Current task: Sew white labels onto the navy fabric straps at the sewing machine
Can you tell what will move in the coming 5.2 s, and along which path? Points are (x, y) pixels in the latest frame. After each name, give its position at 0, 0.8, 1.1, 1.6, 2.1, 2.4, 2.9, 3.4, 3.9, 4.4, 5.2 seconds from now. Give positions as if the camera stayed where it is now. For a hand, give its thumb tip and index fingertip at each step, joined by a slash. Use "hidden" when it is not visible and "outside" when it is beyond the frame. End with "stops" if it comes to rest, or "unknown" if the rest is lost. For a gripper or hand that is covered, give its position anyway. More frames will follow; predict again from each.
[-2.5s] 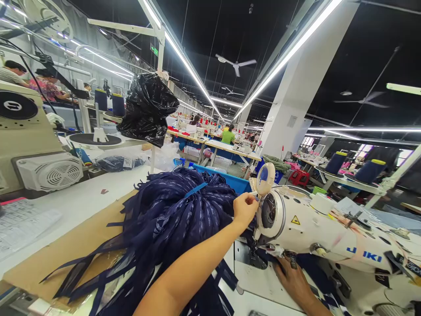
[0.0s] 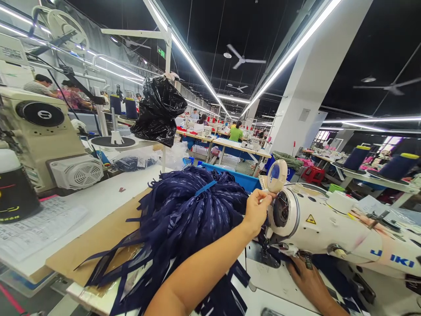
navy sewing thread: (271, 196) (277, 198) (277, 197) (276, 197) (276, 202) (274, 194) (266, 198) (272, 198) (265, 192) (269, 211) (275, 242)
left hand: (272, 198)/(269, 202) (279, 204)/(282, 197) (277, 202)/(282, 199) (275, 210)/(281, 198) (275, 210)/(282, 205) (274, 196)/(276, 199) (270, 201)/(269, 204) (277, 199)/(273, 202) (266, 193)/(260, 197) (200, 194)/(200, 196) (273, 247)/(273, 247)

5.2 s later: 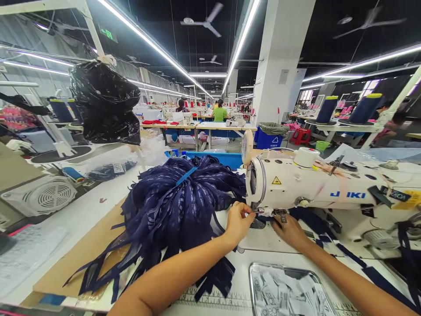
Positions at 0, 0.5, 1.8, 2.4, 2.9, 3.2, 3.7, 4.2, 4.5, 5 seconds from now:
navy sewing thread: (253, 211) (252, 212) (253, 214) (237, 145) (246, 212) (255, 245) (257, 229) (273, 226) (280, 230) (273, 227)
left hand: (251, 215)/(251, 215) (252, 215)/(249, 212) (249, 214)/(254, 220) (242, 139)/(244, 142) (243, 217)/(250, 215) (247, 258)/(253, 254) (250, 251)/(257, 244) (276, 232)/(274, 219) (288, 247)/(282, 234) (280, 246)/(275, 228)
right hand: (274, 219)/(269, 218) (274, 219)/(268, 217) (274, 220)/(270, 223) (271, 221)/(265, 217) (274, 221)/(268, 219) (274, 222)/(268, 219) (257, 222)/(255, 226) (276, 237)/(278, 241) (281, 240)/(281, 247) (273, 236)/(274, 243)

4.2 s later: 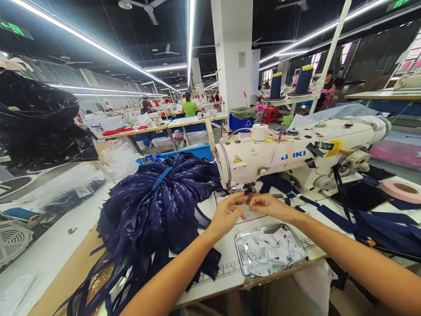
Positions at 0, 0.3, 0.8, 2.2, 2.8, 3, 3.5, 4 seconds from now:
navy sewing thread: (245, 201) (252, 203) (246, 202) (233, 196) (233, 196) (233, 196) (233, 196) (244, 208)
left hand: (246, 205)/(245, 195) (258, 214)/(255, 205) (252, 215)/(249, 203) (229, 199)/(232, 200) (231, 197)/(234, 197) (231, 197)/(233, 197) (231, 195)/(233, 197) (245, 224)/(251, 221)
right hand: (249, 210)/(252, 212) (252, 210)/(255, 216) (247, 210)/(249, 215) (239, 196)/(233, 198) (240, 196)/(232, 196) (239, 196)/(233, 198) (234, 195)/(231, 196) (248, 207)/(250, 210)

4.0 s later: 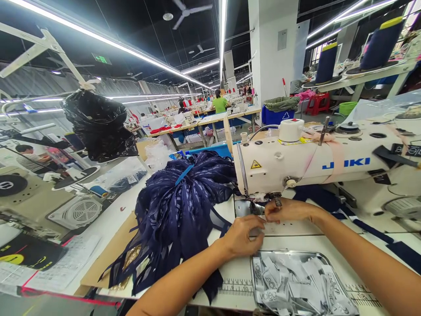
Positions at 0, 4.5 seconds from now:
left hand: (262, 239)/(271, 238) (254, 219)/(257, 223)
right hand: (268, 219)/(271, 224) (309, 260)/(301, 276)

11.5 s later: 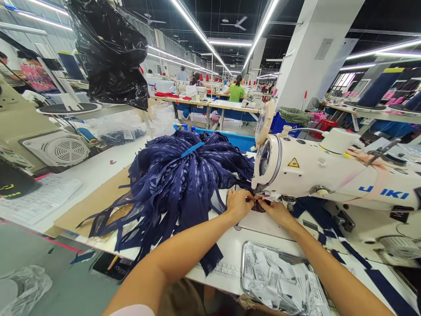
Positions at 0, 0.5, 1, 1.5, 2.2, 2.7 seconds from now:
navy sewing thread: (254, 198) (254, 198) (251, 198) (246, 185) (252, 201) (252, 207)
left hand: (252, 200)/(255, 202) (252, 200)/(255, 201) (249, 200)/(251, 204) (242, 182)/(241, 187) (252, 204)/(250, 201) (251, 214)/(250, 215)

